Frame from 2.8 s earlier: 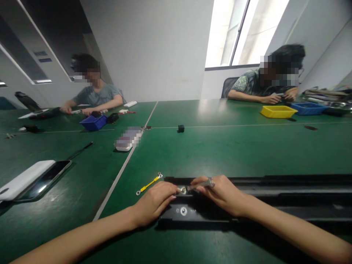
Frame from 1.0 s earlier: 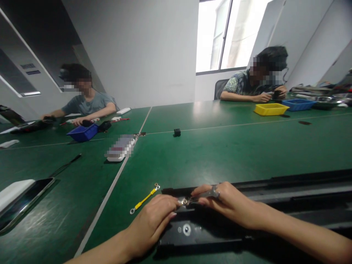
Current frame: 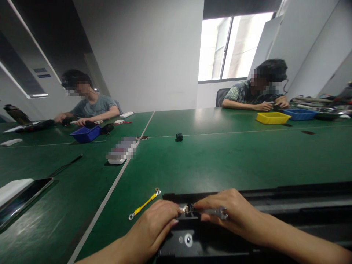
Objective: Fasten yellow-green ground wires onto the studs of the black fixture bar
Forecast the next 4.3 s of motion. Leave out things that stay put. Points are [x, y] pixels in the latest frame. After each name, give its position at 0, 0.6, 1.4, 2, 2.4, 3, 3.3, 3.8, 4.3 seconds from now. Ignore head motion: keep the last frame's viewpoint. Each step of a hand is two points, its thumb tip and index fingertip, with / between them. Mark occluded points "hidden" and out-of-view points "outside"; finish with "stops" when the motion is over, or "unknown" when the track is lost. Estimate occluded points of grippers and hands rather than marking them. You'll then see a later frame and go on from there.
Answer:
silver open-end wrench: [208, 211] [210, 217] [209, 205] [207, 201] [207, 201] [208, 208] [209, 213] [209, 210] [207, 201]
right hand: [204, 220]/[194, 212] [204, 226]/[194, 216] [207, 207]/[198, 208] [205, 203]/[196, 205] [205, 204]/[196, 206] [203, 213]/[195, 209] [204, 220]/[195, 213] [205, 216]/[196, 213] [207, 204]/[197, 203]

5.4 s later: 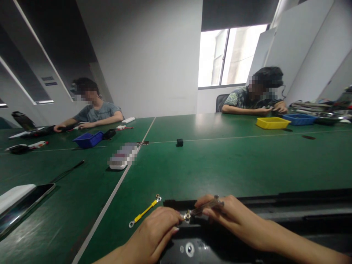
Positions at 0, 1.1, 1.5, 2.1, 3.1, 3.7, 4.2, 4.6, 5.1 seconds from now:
silver open-end wrench: [207, 207] [207, 212] [208, 218] [209, 222] [209, 221] [210, 216] [209, 214] [208, 211] [208, 211]
right hand: [204, 209]/[197, 211] [204, 220]/[196, 215] [203, 225]/[196, 218] [204, 229]/[196, 222] [209, 228]/[195, 219] [208, 219]/[198, 216] [207, 218]/[197, 215] [205, 213]/[197, 213] [207, 216]/[199, 215]

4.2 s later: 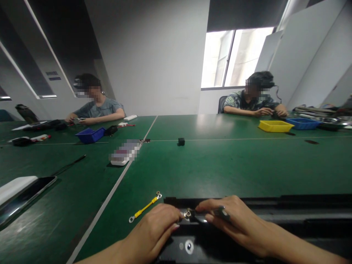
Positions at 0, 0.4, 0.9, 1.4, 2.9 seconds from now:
silver open-end wrench: [210, 213] [209, 210] [208, 210] [212, 220] [211, 223]
right hand: [207, 217]/[198, 213] [206, 212]/[197, 212] [207, 215]/[200, 214] [208, 222]/[201, 219] [208, 232]/[201, 226]

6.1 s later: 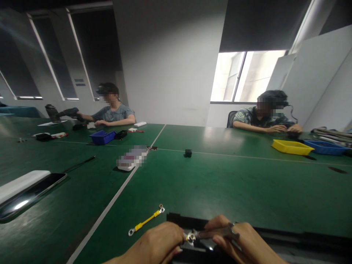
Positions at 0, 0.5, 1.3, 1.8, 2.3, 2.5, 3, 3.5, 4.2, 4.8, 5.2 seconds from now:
silver open-end wrench: [215, 232] [215, 240] [217, 252] [219, 233] [218, 235] [219, 238] [217, 232] [218, 234] [219, 244] [218, 248] [218, 236]
right hand: [215, 237]/[208, 242] [214, 246]/[209, 244] [215, 261]/[210, 253] [222, 232]/[208, 231] [219, 240]/[209, 238] [219, 241]/[209, 240] [222, 235]/[209, 234] [221, 235]/[209, 234] [218, 250]/[210, 244] [216, 255]/[210, 250] [217, 239]/[208, 241]

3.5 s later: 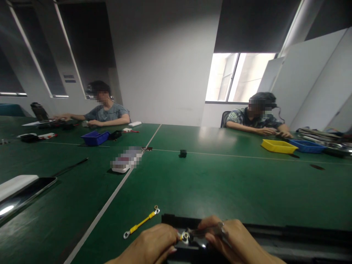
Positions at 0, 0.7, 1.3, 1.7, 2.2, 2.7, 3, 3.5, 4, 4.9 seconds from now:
silver open-end wrench: [209, 231] [210, 240] [209, 244] [210, 233] [209, 233] [209, 238] [209, 242] [209, 234] [208, 233] [210, 246]
right hand: [212, 233]/[201, 232] [209, 246]/[202, 241] [207, 251]/[202, 247] [208, 236]/[201, 238] [208, 238]/[200, 238] [205, 243]/[199, 240] [204, 249]/[199, 243] [209, 236]/[200, 238] [206, 234]/[199, 240] [203, 252]/[196, 244]

